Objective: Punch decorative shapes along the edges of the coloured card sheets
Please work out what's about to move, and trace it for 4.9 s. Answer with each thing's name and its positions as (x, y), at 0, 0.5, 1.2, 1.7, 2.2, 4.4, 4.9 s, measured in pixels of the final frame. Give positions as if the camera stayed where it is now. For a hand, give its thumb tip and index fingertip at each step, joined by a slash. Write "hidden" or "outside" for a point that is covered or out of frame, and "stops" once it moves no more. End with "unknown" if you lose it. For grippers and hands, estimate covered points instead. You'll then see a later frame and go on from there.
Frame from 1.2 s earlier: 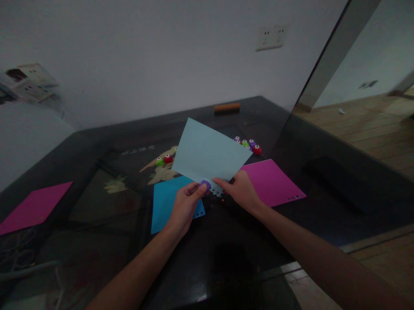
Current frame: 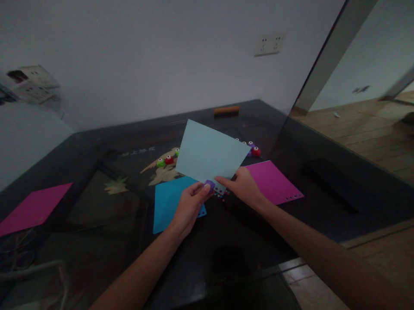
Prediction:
pale blue card sheet: (210, 155) (218, 155) (226, 150) (229, 147) (240, 139) (304, 113) (301, 112)
purple craft punch: (210, 185) (214, 190) (213, 194) (212, 194) (205, 183) (227, 154) (234, 156)
left hand: (212, 185)/(213, 184) (220, 192)/(218, 183) (219, 202)/(218, 180) (213, 199)/(218, 182) (204, 180)/(204, 175) (230, 156)/(229, 153) (236, 160)/(235, 156)
right hand: (218, 178)/(223, 182) (224, 178)/(228, 182) (228, 174)/(229, 176) (230, 170)/(231, 172) (241, 160)/(240, 162) (292, 134)/(287, 135) (291, 134)/(286, 136)

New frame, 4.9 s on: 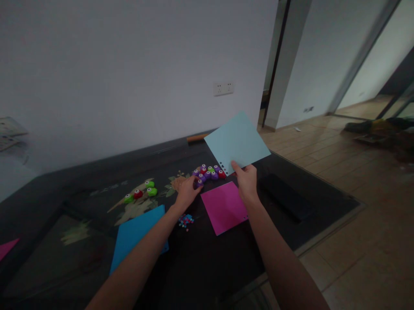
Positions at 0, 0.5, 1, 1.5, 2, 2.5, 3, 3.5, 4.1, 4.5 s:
pale blue card sheet: (236, 144) (235, 143) (234, 144) (219, 151) (185, 182) (183, 180) (194, 184) (218, 204) (220, 206) (221, 207)
left hand: (201, 186)/(200, 182) (202, 182)/(200, 179) (208, 183)/(208, 178) (191, 175)/(194, 172) (172, 184)/(172, 182) (172, 185)/(172, 186) (184, 188)/(180, 183) (209, 211)/(210, 210) (211, 214)/(212, 211) (211, 214)/(212, 212)
right hand: (232, 161)/(231, 162) (231, 161)/(231, 160) (230, 162)/(230, 161) (220, 168)/(220, 168) (202, 194)/(202, 190) (209, 177)/(211, 174) (223, 174)/(225, 170) (238, 190)/(238, 187) (239, 192)/(239, 190) (239, 193)/(238, 190)

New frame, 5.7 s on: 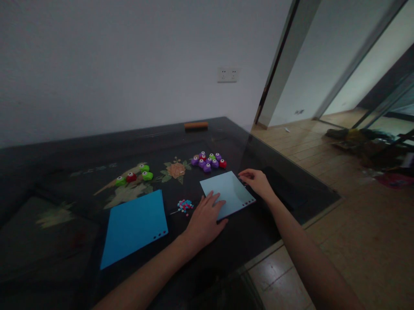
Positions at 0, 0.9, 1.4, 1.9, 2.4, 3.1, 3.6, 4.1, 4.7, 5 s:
bright blue card sheet: (135, 227) (135, 227) (135, 227) (135, 227) (135, 227) (136, 225) (135, 223) (134, 223) (123, 206) (122, 197)
left hand: (225, 221)/(226, 204) (223, 218)/(226, 204) (225, 218)/(226, 204) (206, 206)/(211, 191) (112, 208)/(120, 201) (130, 217)/(127, 201) (129, 215)/(124, 201) (127, 213)/(121, 203) (105, 201)/(100, 193) (116, 206)/(119, 201)
right hand: (241, 178)/(239, 176) (238, 174)/(235, 173) (230, 171)/(229, 172) (234, 166)/(233, 167) (168, 193)/(164, 192) (151, 214)/(149, 194) (155, 198)/(150, 191) (152, 194)/(148, 189) (146, 195)/(150, 196) (145, 189)/(147, 190)

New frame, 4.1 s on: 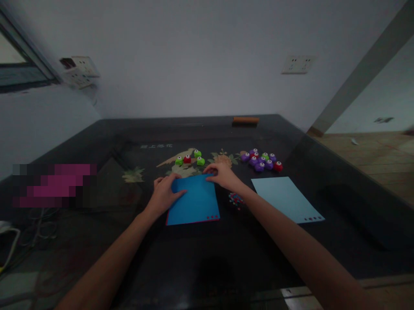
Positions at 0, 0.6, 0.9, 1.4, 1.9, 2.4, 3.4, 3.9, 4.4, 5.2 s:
bright blue card sheet: (193, 200) (190, 183) (191, 175) (189, 173) (168, 158) (140, 155) (138, 154) (143, 154) (166, 163) (207, 176)
green craft punch: (201, 161) (201, 161) (201, 161) (201, 161) (201, 161) (201, 161) (195, 158) (200, 161) (212, 164) (248, 185)
left hand: (185, 189)/(181, 180) (175, 175)/(169, 167) (183, 181)/(182, 177) (186, 189)/(184, 179) (175, 177)/(169, 181) (159, 167)/(155, 170) (159, 167)/(157, 170) (163, 168)/(159, 169) (181, 179)/(177, 183) (221, 197)/(215, 213)
right hand: (207, 179)/(204, 174) (206, 179)/(209, 180) (207, 173)/(207, 174) (206, 170)/(206, 170) (212, 159)/(212, 165) (204, 164)/(205, 166) (192, 160)/(194, 156) (199, 164)/(200, 161) (210, 168)/(211, 162) (250, 190)/(244, 179)

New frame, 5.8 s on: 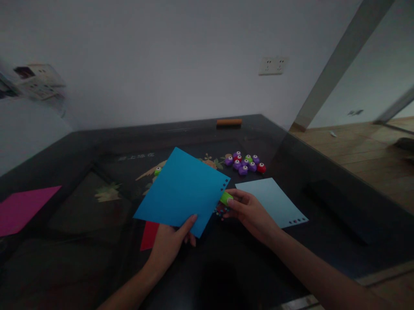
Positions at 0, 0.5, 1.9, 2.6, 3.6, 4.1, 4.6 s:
bright blue card sheet: (183, 192) (183, 191) (189, 200) (189, 200) (189, 200) (189, 201) (189, 204)
left hand: (198, 216)/(192, 239) (197, 216)/(192, 239) (200, 221)/(190, 246) (200, 220)/(189, 247) (201, 221)/(189, 249) (199, 225)/(191, 249) (198, 230)/(196, 247)
right hand: (226, 201)/(221, 195) (226, 201)/(222, 194) (220, 207)/(220, 199) (221, 207)/(221, 201) stops

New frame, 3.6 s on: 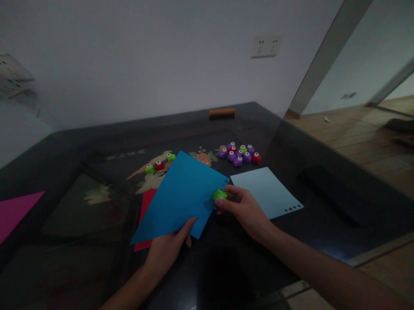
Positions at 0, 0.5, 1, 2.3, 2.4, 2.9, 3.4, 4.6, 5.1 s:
left hand: (195, 217)/(185, 246) (194, 221)/(187, 246) (193, 226)/(193, 243) (190, 231)/(193, 235) (189, 233)/(195, 233) (184, 238)/(196, 227) (182, 238)/(194, 226) (187, 235)/(196, 230) (196, 222)/(193, 237)

